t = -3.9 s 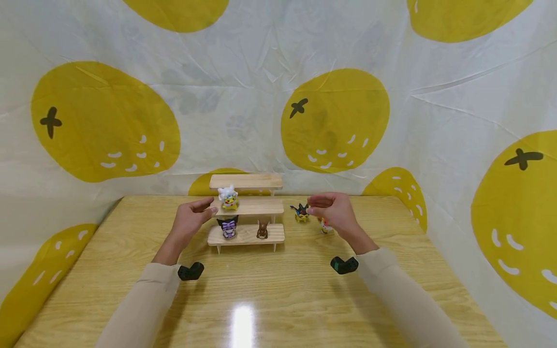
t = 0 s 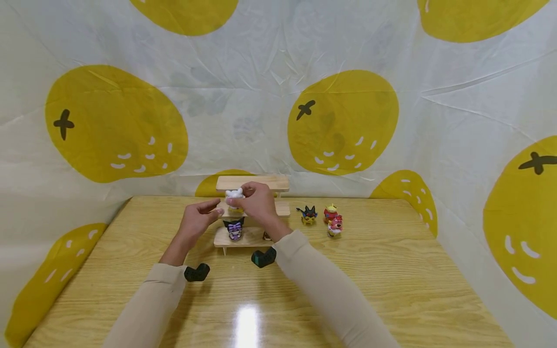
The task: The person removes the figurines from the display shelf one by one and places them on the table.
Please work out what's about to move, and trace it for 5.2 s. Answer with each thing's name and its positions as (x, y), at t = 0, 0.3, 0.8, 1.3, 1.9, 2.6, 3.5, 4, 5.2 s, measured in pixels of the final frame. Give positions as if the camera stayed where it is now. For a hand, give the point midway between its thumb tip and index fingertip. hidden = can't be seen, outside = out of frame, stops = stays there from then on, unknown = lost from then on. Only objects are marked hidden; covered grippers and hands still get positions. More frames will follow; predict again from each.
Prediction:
white and yellow figurine: (234, 199) (238, 200) (246, 200) (254, 200) (264, 200) (273, 200) (286, 202) (293, 202) (303, 208)
right hand: (236, 197) (238, 199) (247, 199) (257, 197) (267, 197) (278, 197) (291, 198) (297, 201) (308, 206)

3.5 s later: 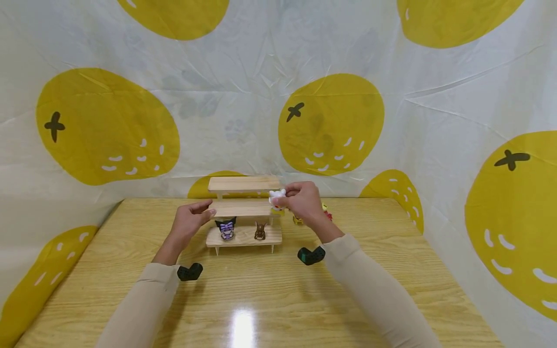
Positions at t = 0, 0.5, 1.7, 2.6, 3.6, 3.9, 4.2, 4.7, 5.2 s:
white and yellow figurine: (277, 201) (284, 202) (294, 207) (298, 213) (302, 220) (302, 221) stops
right hand: (281, 197) (287, 200) (298, 205) (303, 214) (307, 219) stops

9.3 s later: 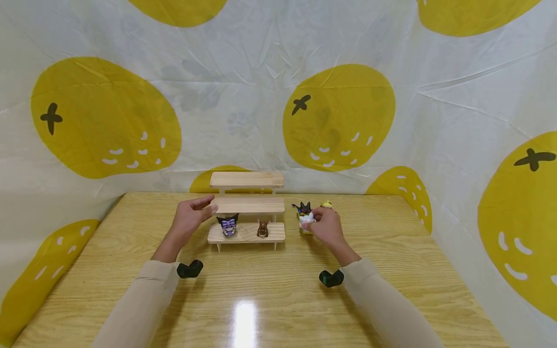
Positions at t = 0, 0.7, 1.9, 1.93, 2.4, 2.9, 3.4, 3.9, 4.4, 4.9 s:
small brown figurine: (263, 229) (263, 229) (263, 229) (263, 229) (263, 229) (262, 229) (264, 231) (273, 232) (281, 233) (288, 234)
right hand: (310, 222) (312, 219) (292, 226) (291, 226) (272, 225) (264, 226) (267, 228) (276, 229) (286, 230) (293, 230)

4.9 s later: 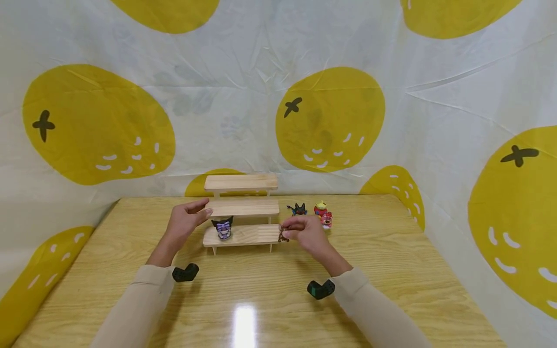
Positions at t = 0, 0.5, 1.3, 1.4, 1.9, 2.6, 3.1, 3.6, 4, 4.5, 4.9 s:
small brown figurine: (283, 235) (288, 235) (297, 238) (298, 238) (304, 239) (310, 238) (314, 237) (318, 238) stops
right hand: (287, 231) (292, 232) (301, 234) (303, 234) (308, 234) (315, 235) (318, 234) (322, 234) stops

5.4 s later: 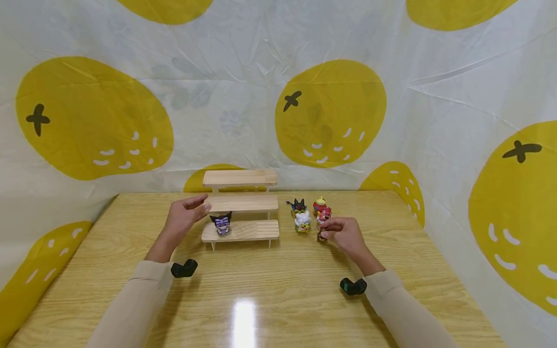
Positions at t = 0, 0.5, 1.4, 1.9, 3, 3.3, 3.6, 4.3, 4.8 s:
right hand: (327, 231) (328, 231) (329, 232) (329, 232) (337, 223) (328, 221) (317, 222) (287, 224) (267, 223)

